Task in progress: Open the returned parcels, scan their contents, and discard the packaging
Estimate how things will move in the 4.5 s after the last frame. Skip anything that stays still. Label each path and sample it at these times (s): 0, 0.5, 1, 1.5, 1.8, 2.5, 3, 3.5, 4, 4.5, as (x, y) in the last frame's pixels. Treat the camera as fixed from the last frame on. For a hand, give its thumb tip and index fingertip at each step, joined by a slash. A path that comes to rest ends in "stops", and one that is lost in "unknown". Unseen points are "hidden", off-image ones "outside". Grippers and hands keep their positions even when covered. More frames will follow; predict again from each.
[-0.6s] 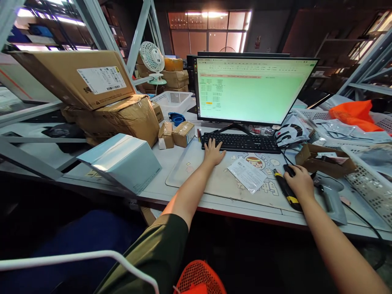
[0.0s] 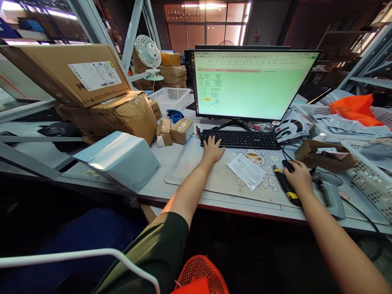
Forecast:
grey handheld barcode scanner: (331, 192) (331, 192) (331, 192) (331, 192) (331, 192) (339, 192) (289, 201) (273, 189) (298, 191) (336, 185)
flat white printed packet: (246, 171) (246, 171) (246, 171) (246, 171) (246, 171) (246, 170) (252, 159) (254, 158) (253, 163) (254, 169)
right hand: (285, 167)/(286, 161) (286, 167)/(287, 161) (286, 167)/(290, 159) (285, 167)/(287, 160) (286, 166)/(288, 159) (326, 193)/(334, 194) (278, 212)/(283, 213) (269, 205)/(271, 202) (289, 202)/(294, 202) (326, 184)/(330, 184)

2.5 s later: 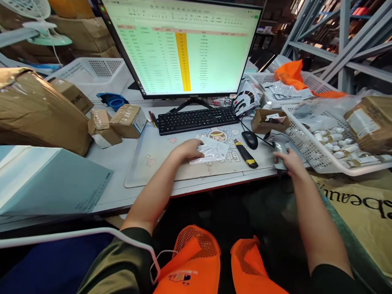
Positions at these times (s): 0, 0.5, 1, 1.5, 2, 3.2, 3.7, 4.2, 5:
grey handheld barcode scanner: (280, 150) (246, 170) (234, 165) (253, 160) (278, 146) (256, 153) (250, 166) (244, 178) (238, 189)
flat white printed packet: (212, 149) (216, 138) (217, 137) (217, 142) (219, 148) hidden hidden hidden hidden
pale blue product box: (61, 181) (61, 181) (61, 181) (61, 181) (61, 181) (61, 181) (42, 185) (129, 173) (169, 164)
left hand: (203, 156)/(204, 146) (208, 141)/(212, 134) (212, 142)/(216, 138) (209, 143)/(214, 138) (213, 153)/(209, 137) (208, 133)/(213, 127) (57, 196)/outside (92, 179)/(89, 177) (79, 192)/(28, 192)
right hand: (272, 153)/(277, 152) (240, 181)/(243, 180) (233, 178)/(234, 175) (247, 170)/(251, 168) (272, 146)/(275, 146) unknown

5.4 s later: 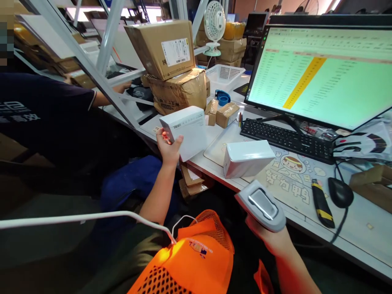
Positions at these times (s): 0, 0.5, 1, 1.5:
grey handheld barcode scanner: (262, 208) (253, 198) (380, 236) outside
pale blue product box: (185, 133) (201, 139) (209, 136) (209, 134)
left hand: (182, 135)/(165, 129) (199, 151)/(177, 139) (215, 159)/(193, 138) (237, 163)/(223, 135)
right hand: (243, 219)/(244, 209) (233, 211)/(229, 189) (369, 225)/(374, 232) (313, 166)/(313, 163)

